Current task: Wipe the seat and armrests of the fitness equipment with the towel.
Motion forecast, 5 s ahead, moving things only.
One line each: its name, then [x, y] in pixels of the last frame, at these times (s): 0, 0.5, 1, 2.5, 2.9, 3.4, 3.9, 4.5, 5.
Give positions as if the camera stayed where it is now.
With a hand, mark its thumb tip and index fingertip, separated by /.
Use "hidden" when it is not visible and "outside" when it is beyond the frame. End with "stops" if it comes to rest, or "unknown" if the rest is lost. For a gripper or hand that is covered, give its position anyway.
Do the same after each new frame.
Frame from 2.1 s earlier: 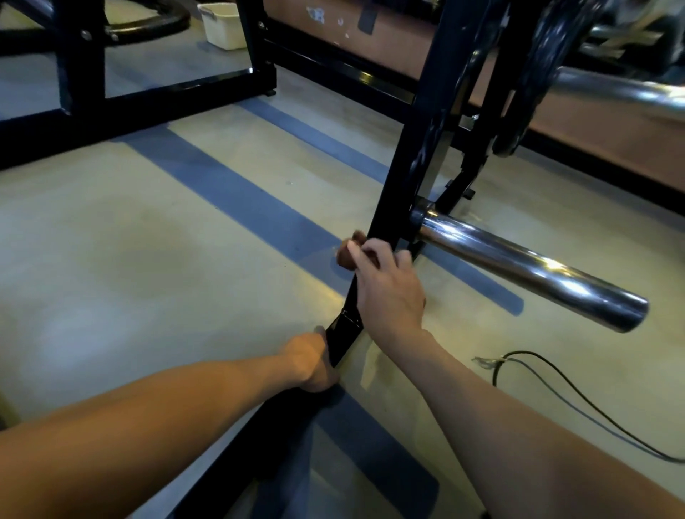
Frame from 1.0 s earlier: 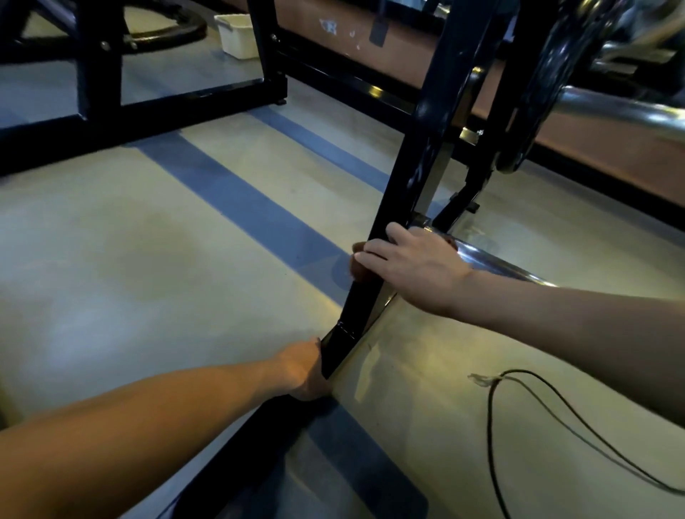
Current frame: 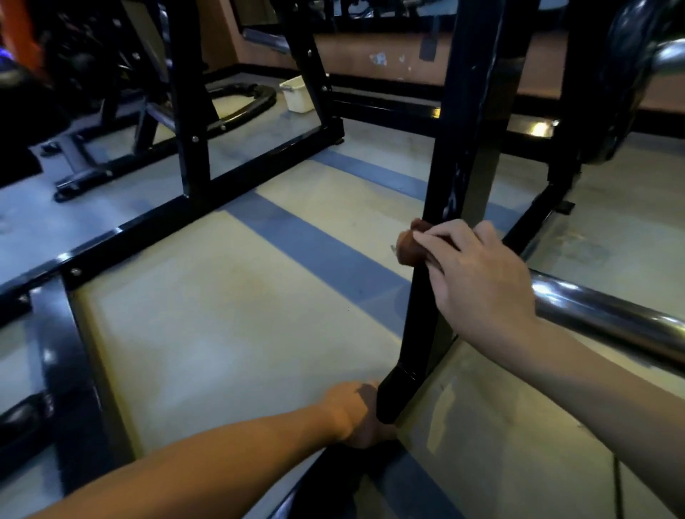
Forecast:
brown towel: [410, 246] [401, 267] [423, 270] [435, 223] [430, 217] [417, 191] [413, 233] [429, 163] [403, 248]
left hand: [401, 424]/[381, 405] [399, 429]/[378, 406] [398, 426]/[381, 412] [398, 428]/[377, 416] [397, 429]/[374, 419] [395, 427]/[376, 408] stops
right hand: [435, 263]/[429, 231] [429, 289]/[414, 256] [448, 282]/[434, 252] [462, 233]/[451, 200] [455, 222]/[441, 195] [442, 203]/[431, 172] [441, 238]/[427, 207] [455, 179]/[444, 144] [428, 250]/[417, 220]

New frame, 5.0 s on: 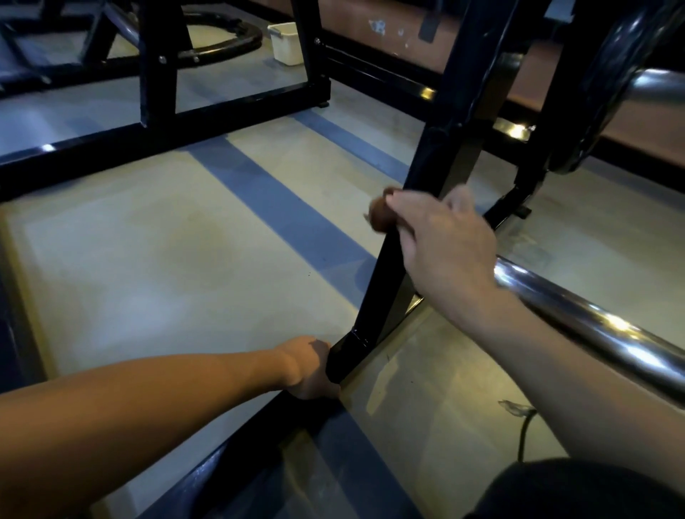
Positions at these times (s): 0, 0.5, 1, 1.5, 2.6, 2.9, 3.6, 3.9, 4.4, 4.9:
brown towel: [381, 213] [403, 209] [395, 201] [367, 265] [360, 338] [358, 321] [406, 168] [413, 133] [396, 177] [423, 131]
left hand: [342, 390]/[323, 374] [343, 388]/[317, 379] [344, 385]/[325, 367] [343, 387]/[324, 365] [343, 391]/[320, 367] [345, 390]/[319, 368] [430, 264]/[395, 249] [434, 240]/[402, 237] [424, 232]/[405, 242] [426, 233]/[401, 243]
right hand: [405, 219]/[399, 187] [425, 218]/[419, 184] [417, 212]/[411, 180] [389, 277]/[379, 252] [390, 346]/[362, 323] [380, 329]/[364, 304] [431, 182]/[421, 151] [443, 147]/[436, 113] [422, 184]/[412, 152] [450, 139]/[445, 102]

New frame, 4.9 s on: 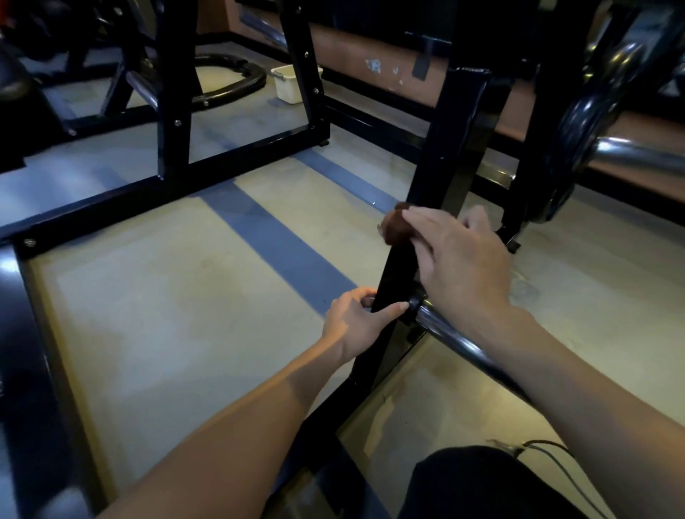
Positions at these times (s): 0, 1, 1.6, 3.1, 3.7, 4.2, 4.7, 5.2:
brown towel: [396, 227] [384, 217] [423, 140] [451, 84] [368, 253] [337, 302] [316, 288] [370, 340]
left hand: [406, 301]/[387, 304] [416, 286]/[392, 279] [420, 288]/[395, 282] [421, 288]/[397, 281] [310, 260]/[318, 257] [304, 249]/[304, 254] [301, 264]/[306, 275] [331, 360]/[322, 355]
right hand: [418, 234]/[413, 204] [407, 231]/[400, 195] [448, 157]/[448, 120] [473, 103]/[483, 54] [364, 222]/[352, 220] [317, 273]/[306, 296] [305, 295]/[313, 283] [384, 358]/[380, 320]

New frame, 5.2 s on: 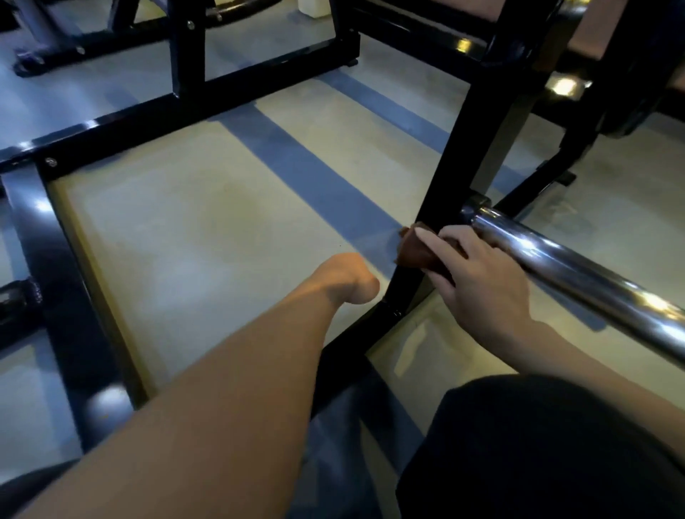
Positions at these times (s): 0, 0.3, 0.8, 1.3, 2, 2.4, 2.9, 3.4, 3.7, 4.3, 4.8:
brown towel: [415, 251] [390, 289] [382, 297] [383, 305] [416, 199] [440, 150] [432, 179] [441, 127] [455, 92] outside outside
left hand: [368, 276]/[358, 273] [389, 336]/[375, 328] [377, 335]/[367, 324] [378, 335]/[370, 328] [414, 305]/[374, 284] [452, 237]/[432, 218] [450, 227]/[437, 220] [474, 193]/[442, 179] [473, 189]/[438, 178] [468, 192]/[445, 180] [470, 190]/[436, 171]
right hand: [430, 272]/[428, 228] [411, 307]/[393, 278] [405, 308]/[376, 286] [420, 319]/[386, 290] [435, 217]/[427, 179] [461, 163]/[454, 121] [459, 190]/[443, 156] [466, 150]/[456, 100] [483, 103]/[473, 52] outside outside

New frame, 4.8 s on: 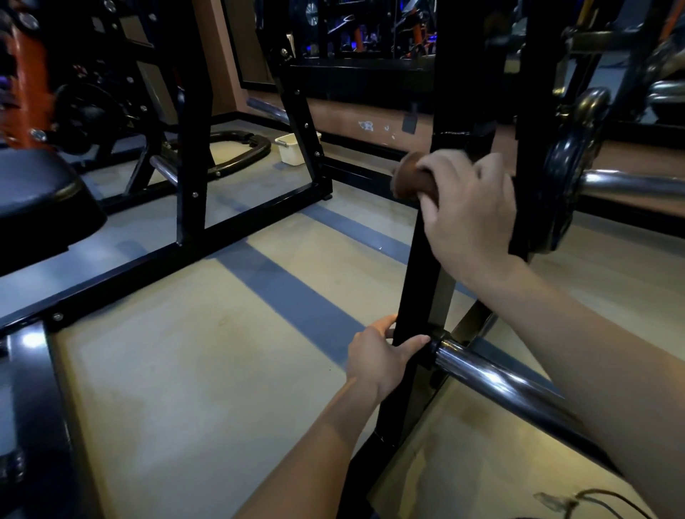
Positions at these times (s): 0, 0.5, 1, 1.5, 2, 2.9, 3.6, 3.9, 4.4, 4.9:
brown towel: [412, 179] [401, 250] [399, 292] [397, 249] [360, 371] [309, 371] [333, 362] [310, 401] [303, 374] [318, 378]
left hand: [427, 332]/[399, 312] [427, 331]/[395, 311] [428, 332]/[398, 313] [415, 348]/[399, 323] [289, 340]/[300, 337] [276, 342]/[294, 355] [263, 387]/[272, 381] [300, 380]/[312, 368] [272, 340]/[280, 338] [302, 392]/[301, 389]
right hand: [427, 195]/[429, 164] [425, 262]/[420, 237] [422, 306]/[411, 280] [417, 262]/[411, 234] [344, 355]/[346, 345] [315, 332]/[290, 354] [331, 312]/[323, 328] [315, 348]/[312, 373] [323, 344]/[323, 336] [334, 366]/[329, 357]

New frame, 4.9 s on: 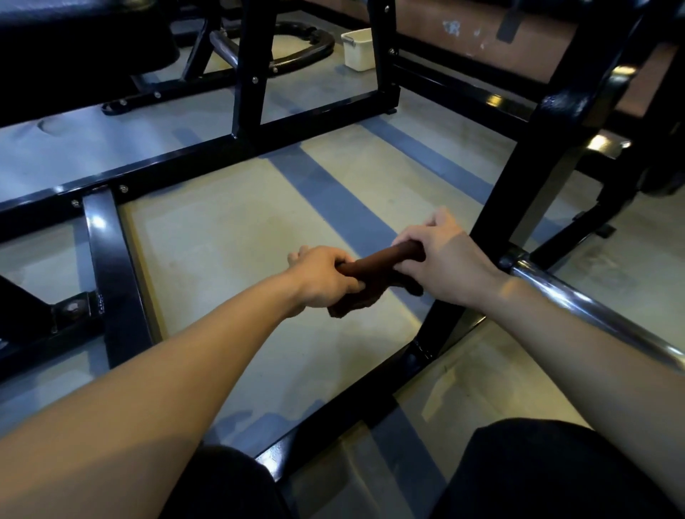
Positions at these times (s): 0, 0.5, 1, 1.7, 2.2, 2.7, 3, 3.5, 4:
brown towel: [377, 272] [467, 254] [450, 271] [454, 273] [472, 226] [488, 192] [567, 57] [552, 98] [396, 181]
left hand: [359, 282]/[357, 279] [475, 306]/[457, 291] [440, 362]/[404, 319] [391, 394]/[374, 380] [429, 350]/[402, 321] [503, 282]/[490, 266] [537, 226]/[511, 208] [533, 215]/[499, 198] [395, 217]/[407, 209]
right hand: [396, 263]/[392, 252] [503, 262]/[484, 244] [439, 306]/[445, 253] [436, 317]/[442, 292] [456, 274]/[457, 239] [480, 244]/[480, 212] [525, 128]/[536, 85] [529, 152]/[529, 114] [406, 170]/[418, 186]

